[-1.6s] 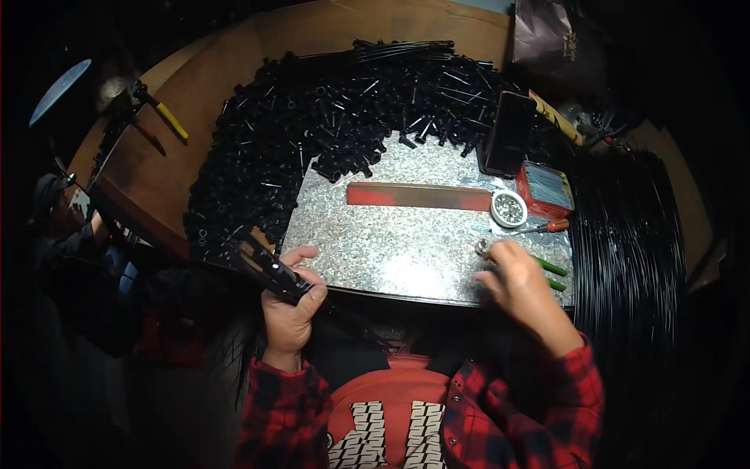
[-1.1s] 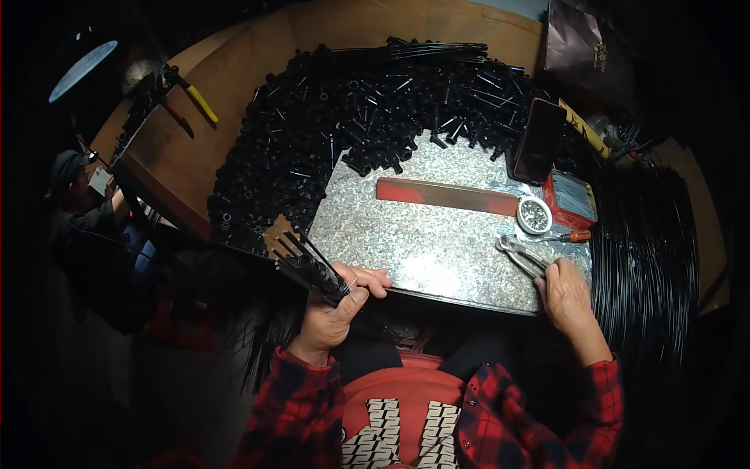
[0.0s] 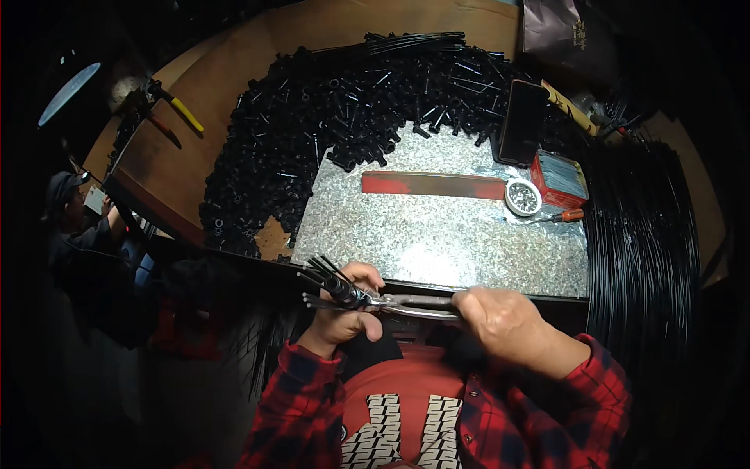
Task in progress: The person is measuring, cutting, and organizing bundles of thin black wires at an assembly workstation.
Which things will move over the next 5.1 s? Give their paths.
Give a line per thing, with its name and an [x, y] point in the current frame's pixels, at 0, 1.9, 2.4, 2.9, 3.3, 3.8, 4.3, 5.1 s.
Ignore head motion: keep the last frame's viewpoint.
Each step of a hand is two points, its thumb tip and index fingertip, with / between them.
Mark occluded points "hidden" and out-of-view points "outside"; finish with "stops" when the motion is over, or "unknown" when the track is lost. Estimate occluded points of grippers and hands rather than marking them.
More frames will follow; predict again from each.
green-handled steel pincers: [424, 307] [418, 306] [426, 306] [428, 302] [438, 305] [437, 310] [480, 273] [435, 288]
bundle of thin black rods: [345, 295] [350, 273] [356, 279] [353, 280] [356, 285] [369, 285] [328, 283] [343, 283]
left hand: [375, 337]/[376, 279] [394, 319]/[382, 283] [396, 332]/[382, 272] [385, 326]/[377, 296] [385, 332]/[374, 265] [408, 326]/[378, 280] [343, 315]/[351, 292] [389, 312]/[368, 293]
right hand: [461, 317]/[466, 304] [450, 346]/[457, 318] [457, 334]/[443, 311] [445, 327]/[465, 313] [479, 315]/[490, 296] [475, 324]/[488, 302] [485, 302]/[511, 294] [491, 270]/[497, 283]

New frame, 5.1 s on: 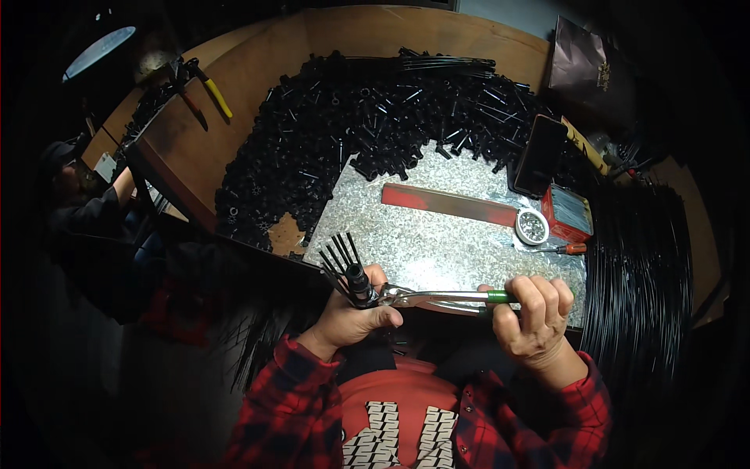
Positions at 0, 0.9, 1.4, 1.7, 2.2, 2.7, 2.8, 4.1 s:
green-handled steel pincers: [448, 300] [447, 364] [444, 347] [449, 312] [456, 329] [451, 325] [442, 324] [504, 211]
bundle of thin black rods: [357, 287] [369, 318] [374, 301] [379, 282] [394, 301] [392, 300] [385, 294] [381, 334]
left hand: [400, 320]/[379, 300] [388, 360]/[408, 317] [392, 354]/[408, 306] [402, 328]/[408, 286] [406, 352]/[423, 305] [413, 344]/[417, 296] [411, 337]/[414, 294] [409, 376]/[420, 298]
right hand: [500, 290]/[504, 302] [470, 416]/[461, 398] [475, 364]/[476, 376] [473, 340]/[493, 305] [483, 365]/[478, 317] [476, 345]/[456, 313] [457, 346]/[453, 323] [535, 226]/[533, 225]

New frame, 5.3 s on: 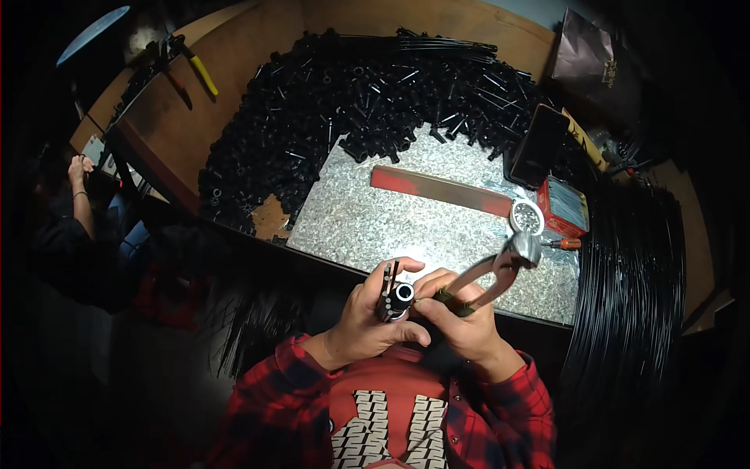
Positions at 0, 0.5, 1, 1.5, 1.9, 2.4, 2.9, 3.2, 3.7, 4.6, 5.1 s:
green-handled steel pincers: [487, 277] [484, 302] [480, 311] [470, 325] [433, 275] [410, 314] [422, 309] [420, 308] [417, 311] [437, 294] [481, 270]
bundle of thin black rods: [395, 300] [400, 303] [396, 302] [395, 304] [345, 294] [326, 289] [339, 289] [342, 289] [340, 286] [293, 259] [336, 286]
left hand: [429, 341]/[415, 271] [428, 344]/[417, 266] [427, 343]/[415, 269] [428, 344]/[415, 270] [377, 345]/[387, 263] [364, 339]/[377, 292] [367, 340]/[388, 289] [371, 336]/[390, 288] [378, 335]/[385, 276] [273, 279]/[344, 244] [216, 236]/[272, 223]
right hand: [422, 305]/[420, 298] [417, 310]/[417, 307] [415, 311]/[413, 307] [410, 318]/[414, 308] [399, 328]/[409, 300] [450, 327]/[418, 289] [462, 313]/[430, 284] [461, 310]/[429, 281] [454, 324]/[426, 281] [451, 327]/[448, 277] [399, 383]/[399, 346]

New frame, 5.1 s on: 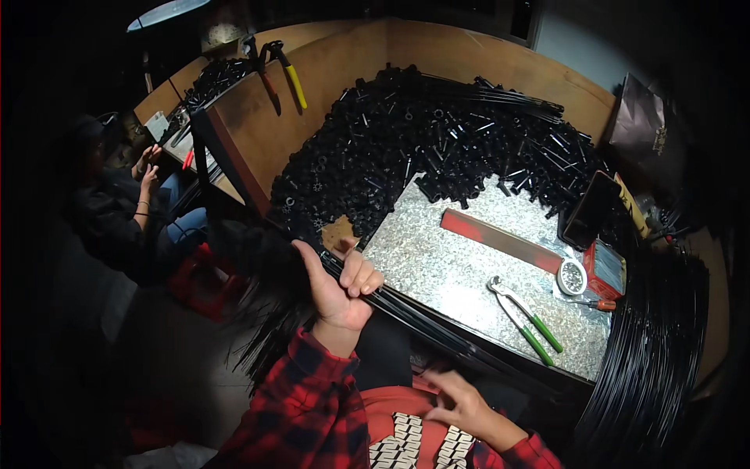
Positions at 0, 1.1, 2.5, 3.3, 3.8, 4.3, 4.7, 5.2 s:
bundle of thin black rods: [398, 312] [464, 339] [507, 311] [467, 321] [462, 316] [460, 315] [462, 316] [462, 321]
black plastic hub: hidden hidden hidden [429, 226] [459, 239] [464, 248] [467, 253] [465, 259]
left hand: [292, 243]/[351, 244] [483, 299]/[486, 281] [359, 237]/[358, 228] [416, 227]/[430, 211] [450, 252]/[464, 225] [456, 265]/[471, 239] [458, 260]/[476, 246] [461, 272]/[480, 247]
right hand: [430, 411]/[438, 377] [442, 378]/[446, 365] [524, 290]/[527, 281] [475, 288]/[475, 279] [466, 281]/[475, 278] [463, 282]/[473, 279] [461, 282]/[462, 282] [467, 286]/[452, 290]

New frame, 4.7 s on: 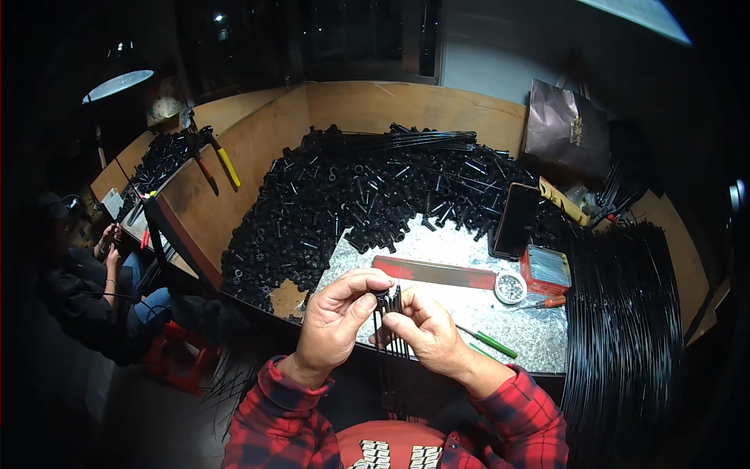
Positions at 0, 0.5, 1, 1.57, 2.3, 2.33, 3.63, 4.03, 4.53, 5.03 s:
green-handled steel pincers: [478, 339] [478, 339] [478, 339] [478, 339] [478, 339] [478, 339] [458, 329] [461, 326] [449, 335] [432, 345]
bundle of thin black rods: [391, 346] [390, 350] [387, 355] [388, 360] [378, 337] [378, 337] [351, 341] [353, 340] [360, 356] [367, 357]
black plastic hub: [380, 292] [381, 297] [377, 306] [380, 312] [365, 304] [364, 304] [349, 331] [353, 331] [359, 349] [363, 353]
left hand: [374, 299]/[386, 285] [373, 309]/[387, 285] [369, 317]/[386, 295] [373, 320]/[388, 303] [384, 322]/[374, 289] [383, 321]/[374, 291] [362, 324]/[351, 308] [374, 330]/[363, 329] [390, 354]/[369, 338] [406, 367]/[379, 339]
right hand: [386, 317]/[390, 318] [390, 320]/[381, 326] [389, 326]/[373, 328] [390, 326]/[385, 338] [377, 331]/[392, 328] [377, 331]/[392, 329] [453, 349]/[466, 335] [473, 344]/[484, 341] [468, 335]/[480, 327] [448, 347]/[460, 333]

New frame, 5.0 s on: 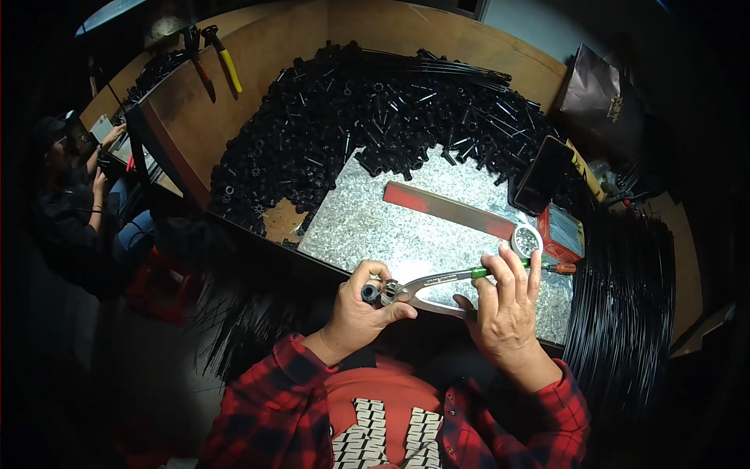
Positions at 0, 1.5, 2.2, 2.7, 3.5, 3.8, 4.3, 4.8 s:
green-handled steel pincers: [443, 291] [434, 344] [428, 342] [437, 333] [501, 223] [505, 221] [530, 240] [482, 277]
bundle of thin black rods: [373, 297] [389, 324] [383, 321] [390, 321] [376, 326] [376, 325] [391, 324] [405, 333]
black plastic hub: [369, 292] [388, 320] [381, 318] [387, 318] [377, 321] [376, 321] [392, 321] [405, 329]
left hand: [417, 314]/[389, 277] [409, 370]/[410, 326] [412, 363]/[413, 319] [423, 358]/[421, 294] [409, 366]/[401, 286] [408, 365]/[401, 286] [427, 364]/[428, 288] [439, 371]/[444, 292]
right hand: [464, 296]/[482, 283] [460, 369]/[450, 333] [431, 362]/[439, 343] [451, 339]/[465, 333] [522, 241]/[526, 238] [525, 241]/[528, 239] [497, 263]/[491, 266] [446, 306]/[444, 308]

